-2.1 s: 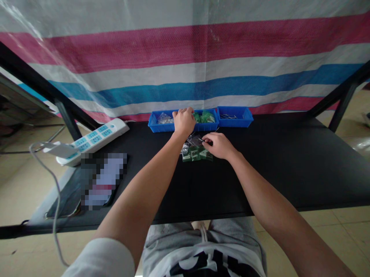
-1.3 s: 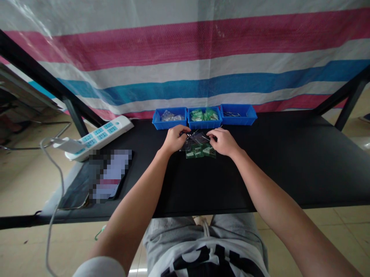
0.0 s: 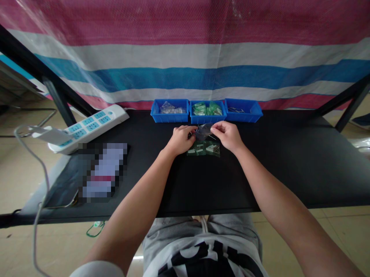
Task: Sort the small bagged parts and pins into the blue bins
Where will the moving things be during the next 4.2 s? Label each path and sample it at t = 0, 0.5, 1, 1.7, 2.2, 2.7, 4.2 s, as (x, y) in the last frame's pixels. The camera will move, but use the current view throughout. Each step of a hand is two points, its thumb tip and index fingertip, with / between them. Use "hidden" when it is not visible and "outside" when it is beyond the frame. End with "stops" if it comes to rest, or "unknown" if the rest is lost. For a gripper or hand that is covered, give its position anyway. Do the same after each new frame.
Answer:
small clear bag of parts: (204, 132) (207, 135) (203, 135) (200, 130) (166, 106) (168, 108) hidden
left hand: (194, 136)/(198, 128) (203, 132)/(204, 131) (199, 131)/(200, 131) (195, 129)/(198, 126) (175, 122)/(165, 107) (180, 125)/(177, 117) (201, 132)/(202, 133)
right hand: (210, 129)/(211, 131) (210, 134)/(212, 135) (208, 133)/(207, 131) (212, 136)/(206, 124) (208, 139)/(203, 127) (212, 134)/(207, 131) (211, 137)/(204, 131)

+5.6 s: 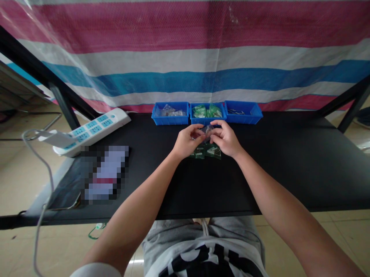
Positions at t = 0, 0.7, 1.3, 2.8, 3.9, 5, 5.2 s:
small clear bag of parts: (207, 133) (204, 126) (177, 109) hidden hidden hidden hidden
thin metal pin: hidden hidden (211, 135) (212, 137) (212, 136) (212, 128) (215, 125)
left hand: (205, 136)/(204, 127) (201, 133)/(202, 132) (184, 127)/(179, 110) (202, 140)/(201, 133) (201, 141)/(203, 138) (197, 138)/(201, 131) (197, 137)/(201, 130)
right hand: (210, 137)/(209, 125) (215, 136)/(209, 128) (211, 142)/(204, 130) (214, 137)/(214, 140) (215, 136)/(214, 140) (211, 128)/(212, 132) (214, 127)/(214, 130)

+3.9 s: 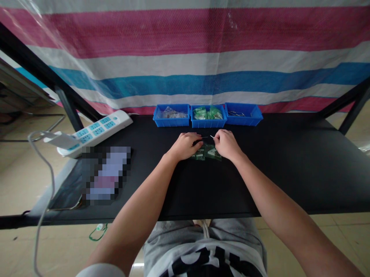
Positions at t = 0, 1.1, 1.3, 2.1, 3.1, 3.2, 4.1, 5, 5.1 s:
thin metal pin: (213, 138) (212, 130) (216, 127) (206, 138) (222, 118) (236, 115) (236, 114) hidden hidden
left hand: (202, 143)/(204, 140) (198, 140)/(202, 133) (198, 138)/(201, 132) (200, 136)/(200, 138) (199, 136)/(197, 126) (197, 135)/(197, 126) (194, 135)/(197, 128) stops
right hand: (216, 138)/(214, 141) (212, 130)/(213, 133) (214, 129)/(215, 132) (207, 136)/(209, 143) (226, 123)/(227, 127) (237, 119)/(237, 122) (231, 126)/(239, 114) (236, 125)/(241, 116) (234, 126)/(236, 120)

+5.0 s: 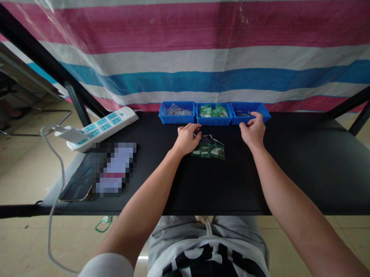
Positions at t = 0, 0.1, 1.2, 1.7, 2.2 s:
left hand: (199, 133)/(202, 127) (199, 133)/(201, 128) (207, 134)/(206, 140) (206, 133)/(206, 135) (205, 133)/(205, 135)
right hand: (241, 123)/(247, 115) (240, 124)/(242, 118) (210, 139)/(210, 135) (213, 136)/(213, 139) (215, 140)/(213, 137)

